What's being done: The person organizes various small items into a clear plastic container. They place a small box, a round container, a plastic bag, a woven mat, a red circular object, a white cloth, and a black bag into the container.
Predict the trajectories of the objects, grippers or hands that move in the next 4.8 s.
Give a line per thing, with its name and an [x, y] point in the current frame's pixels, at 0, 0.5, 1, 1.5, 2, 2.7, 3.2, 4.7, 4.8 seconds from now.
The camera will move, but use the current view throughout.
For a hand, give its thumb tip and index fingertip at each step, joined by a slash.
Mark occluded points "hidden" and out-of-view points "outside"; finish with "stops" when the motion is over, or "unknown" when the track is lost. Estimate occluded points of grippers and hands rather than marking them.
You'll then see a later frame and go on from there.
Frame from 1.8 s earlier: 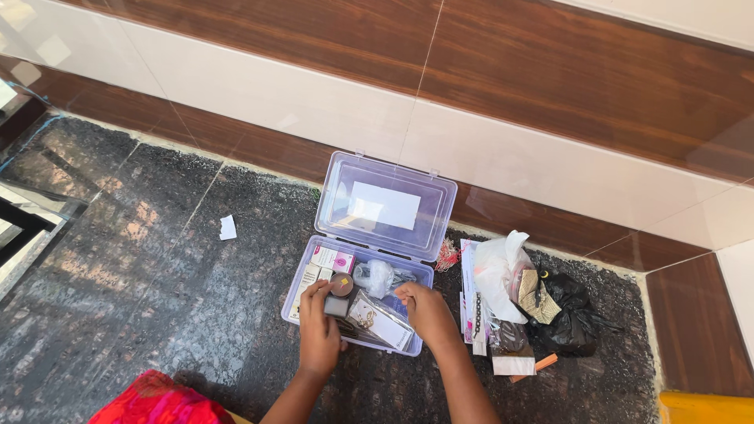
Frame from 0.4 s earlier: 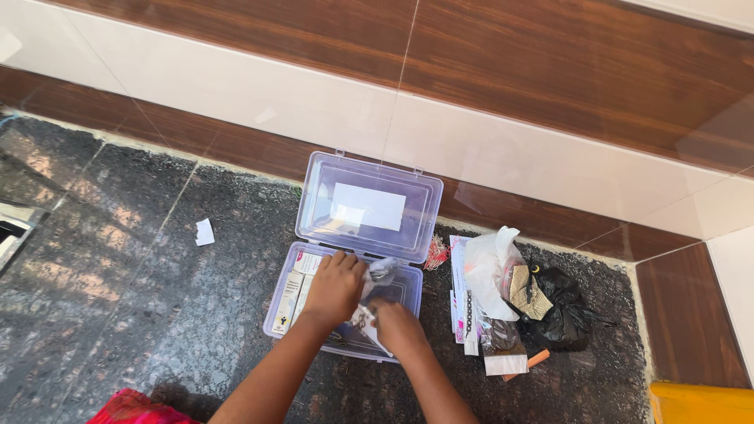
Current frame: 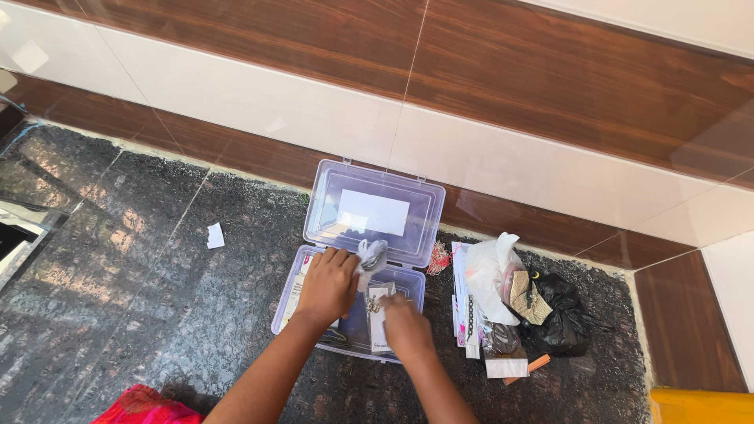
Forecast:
small translucent plastic bag: [371, 256] [378, 270] [394, 295] [404, 297] [408, 299] [401, 304] stops
clear packet with white card: [381, 316] [397, 316] [394, 336] stops
tan woven-looking packet: [529, 299] [529, 299] [529, 299] [529, 299] [529, 299] [529, 299] [529, 299] [527, 282] [532, 282]
left hand: [355, 274]/[356, 260] [363, 287]/[362, 279] [386, 306]/[377, 301] [397, 304]/[391, 299] [400, 314]/[389, 306] [375, 329]/[357, 298] [364, 304]/[357, 290] [340, 302]/[339, 290] [340, 303]/[338, 290]
right hand: [390, 322]/[383, 306] [403, 324]/[383, 309] [425, 297]/[415, 287] unknown

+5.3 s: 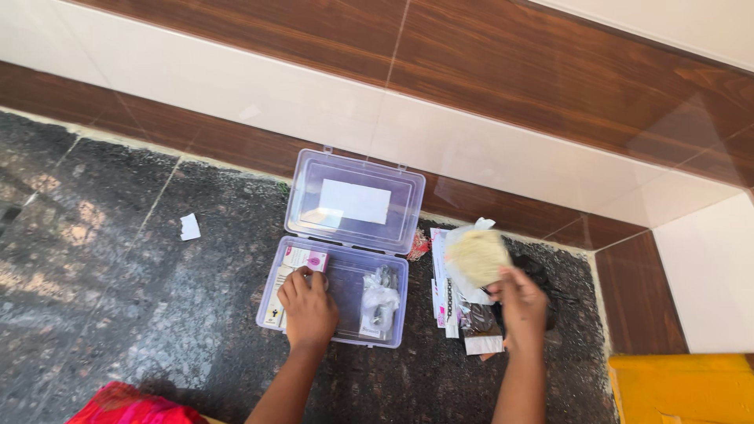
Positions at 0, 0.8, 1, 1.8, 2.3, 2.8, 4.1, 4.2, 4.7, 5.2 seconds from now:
small translucent plastic bag: [381, 297] [381, 297] [381, 297] [376, 282] [379, 296] [377, 290] [384, 290] stops
tan woven-looking packet: [478, 256] [348, 291] [345, 292] [350, 298] stops
left hand: [323, 295]/[321, 281] [318, 302]/[320, 281] [321, 304]/[322, 276] [338, 313]/[356, 295] [337, 317]/[349, 298] [340, 315]/[348, 297] [329, 305]/[341, 287] [328, 304]/[340, 284] [327, 302]/[330, 272] [328, 300]/[327, 282]
right hand: [501, 274]/[497, 268] [362, 308]/[360, 300] [356, 320]/[351, 306] [366, 322]/[365, 291] [387, 306]/[382, 297] [363, 322]/[362, 300] [423, 283]/[418, 275] [442, 283]/[435, 271] [481, 272]/[513, 258] [483, 271]/[514, 255]

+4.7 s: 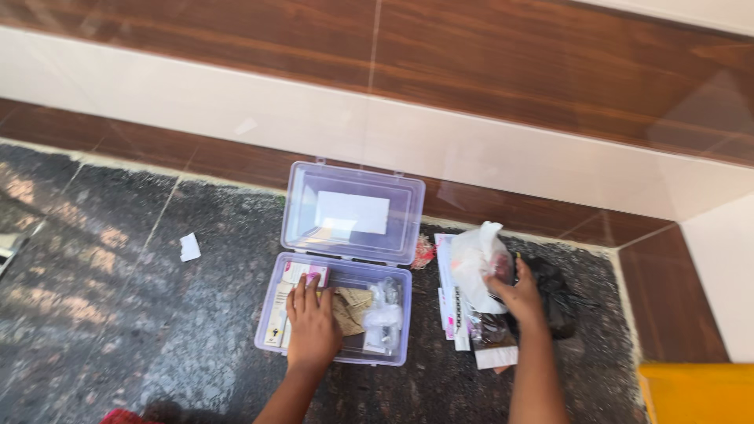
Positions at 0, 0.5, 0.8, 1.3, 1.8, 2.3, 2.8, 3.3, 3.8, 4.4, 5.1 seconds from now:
small translucent plastic bag: [384, 310] [384, 310] [384, 310] [384, 310] [384, 310] [384, 310] [384, 310] [384, 310] [384, 310] [370, 314] [373, 299]
round clear container with red contents: [502, 270] [509, 270] [507, 261] [345, 291] [348, 298] [347, 295] stops
left hand: [326, 320]/[328, 289] [325, 318]/[324, 299] [322, 315]/[321, 297] [328, 310]/[319, 295] [331, 317]/[319, 294] [334, 316]/[319, 292] [330, 317]/[334, 297] [330, 314]/[334, 307] [335, 314]/[336, 313] [337, 319]/[338, 315] [352, 299]/[347, 281]
right hand: [488, 278]/[522, 261] [490, 277]/[523, 258] [483, 271]/[518, 243] [335, 314]/[353, 265] [336, 321]/[356, 280] [351, 327]/[356, 281] [451, 321]/[446, 304] [484, 318]/[479, 304] [453, 305]/[451, 292] [374, 320]/[400, 308] [401, 304]/[393, 295]

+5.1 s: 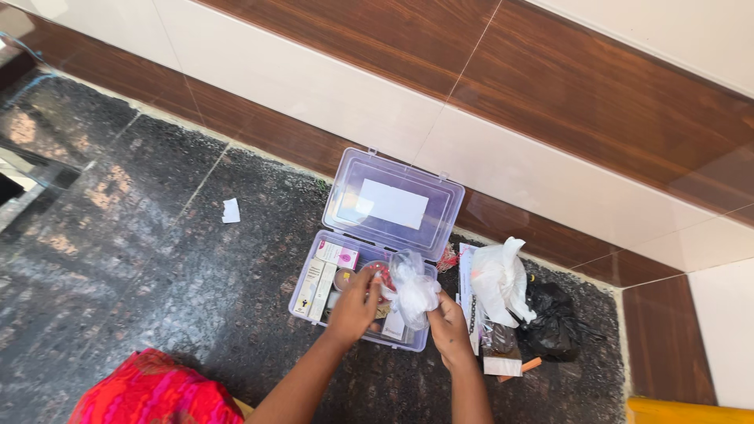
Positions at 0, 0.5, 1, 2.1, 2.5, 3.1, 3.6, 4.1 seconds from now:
small translucent plastic bag: [411, 289] [408, 308] [406, 280] [382, 283] [365, 278] [307, 280] [302, 273] [315, 274]
left hand: [382, 286]/[377, 269] [394, 293]/[373, 273] [386, 276]/[378, 272] [360, 287]/[338, 270] [301, 299]/[282, 273] [290, 307]/[284, 287] [292, 309]/[285, 288] [305, 300]/[310, 268]
right hand: [424, 300]/[416, 291] [436, 300]/[427, 295] [391, 324]/[390, 306] [384, 302]/[375, 292] [370, 287]/[372, 272] [321, 286]/[331, 263] [301, 291]/[309, 271] [380, 300]/[373, 283]

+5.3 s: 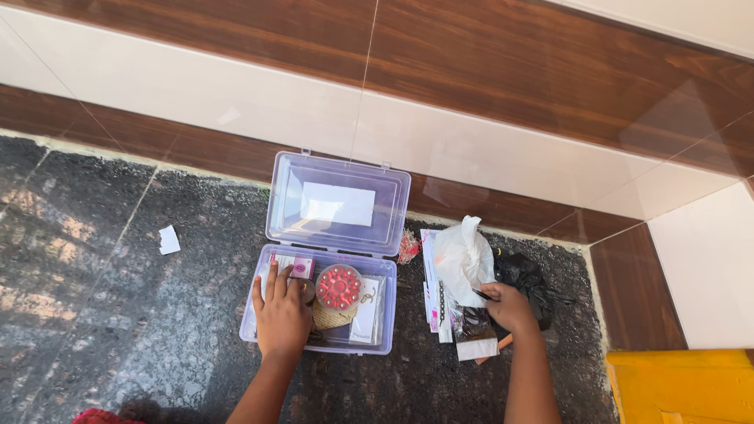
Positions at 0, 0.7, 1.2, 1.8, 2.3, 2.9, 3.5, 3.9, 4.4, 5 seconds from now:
small translucent plastic bag: [270, 271] [268, 277] [267, 277] [264, 283] [257, 286] stops
thin black wristwatch: [484, 296] [544, 293] [511, 310] [360, 301] [331, 306] [327, 307] [325, 309] [325, 303] [326, 304] [333, 303]
left hand: [298, 295]/[299, 285] [299, 292]/[297, 288] [297, 295]/[296, 289] [303, 292]/[297, 277] [315, 293]/[315, 290] [315, 298]/[317, 295] [313, 300]/[314, 295] [308, 306]/[317, 297] [312, 302]/[316, 299] [313, 299]/[313, 296]
right hand: [487, 300]/[482, 287] [540, 294]/[532, 290] [515, 292]/[501, 289] [360, 295]/[357, 290] [333, 303]/[335, 298] [330, 307]/[332, 301] [326, 311]/[326, 301] [333, 308]/[333, 301] [337, 308]/[335, 301] [356, 294]/[354, 291]

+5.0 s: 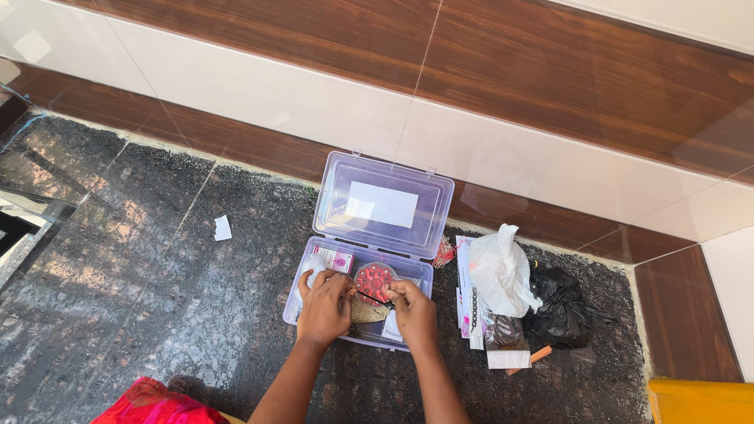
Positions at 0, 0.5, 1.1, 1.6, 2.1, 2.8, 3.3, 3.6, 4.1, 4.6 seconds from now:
left hand: [351, 292]/[352, 289] [364, 295]/[349, 267] [357, 296]/[351, 284] [358, 304]/[356, 294] [360, 310]/[362, 296] [358, 311]/[365, 292] [365, 306]/[361, 293] stops

